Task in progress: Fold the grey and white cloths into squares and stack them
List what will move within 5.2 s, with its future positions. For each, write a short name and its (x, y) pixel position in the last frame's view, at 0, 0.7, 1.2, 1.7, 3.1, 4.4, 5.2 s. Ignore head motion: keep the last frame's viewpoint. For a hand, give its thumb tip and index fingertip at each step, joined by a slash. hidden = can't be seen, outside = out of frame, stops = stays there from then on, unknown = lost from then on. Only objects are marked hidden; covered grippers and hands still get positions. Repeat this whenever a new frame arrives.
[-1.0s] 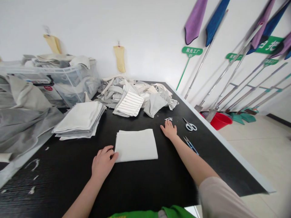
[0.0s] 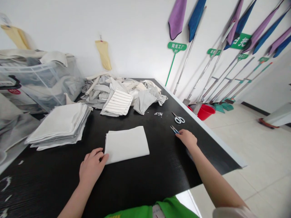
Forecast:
left hand: (107, 155)/(105, 160) (107, 155)/(105, 160) (107, 155)/(105, 160) (107, 154)/(105, 160) (106, 154)/(105, 159) (114, 160)/(119, 155) (108, 136)/(108, 136)
right hand: (177, 134)/(179, 134) (178, 130)/(179, 129) (179, 129)/(180, 127) (172, 125)/(171, 123) (163, 123)/(168, 119) (134, 160)/(128, 153) (136, 134)/(135, 127)

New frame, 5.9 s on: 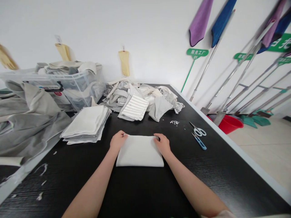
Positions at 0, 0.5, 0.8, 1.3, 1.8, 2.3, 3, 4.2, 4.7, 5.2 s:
folded white cloth: (140, 151) (140, 151) (140, 151) (140, 151) (139, 151) (139, 153) (137, 160) (144, 132) (115, 126) (87, 120)
left hand: (126, 135)/(125, 137) (128, 135)/(127, 137) (127, 136)/(127, 138) (124, 137)/(126, 134) (124, 136)/(124, 136) (127, 137)/(127, 136) (127, 137)/(127, 137) (133, 141)/(137, 136) unknown
right hand: (156, 139)/(154, 135) (157, 139)/(155, 137) (157, 139)/(155, 138) (158, 138)/(157, 136) (158, 139)/(158, 139) (156, 142)/(155, 140) (154, 150)/(150, 147) (149, 142)/(145, 151) (147, 146)/(144, 151) (146, 146)/(144, 150)

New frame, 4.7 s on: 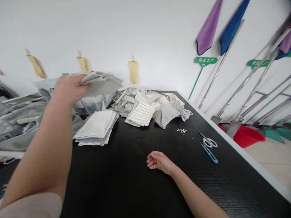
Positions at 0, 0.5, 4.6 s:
folded white cloth: (121, 130) (98, 123) (96, 123)
right hand: (152, 153)/(149, 158) (151, 153)/(149, 157) (156, 149)/(154, 150)

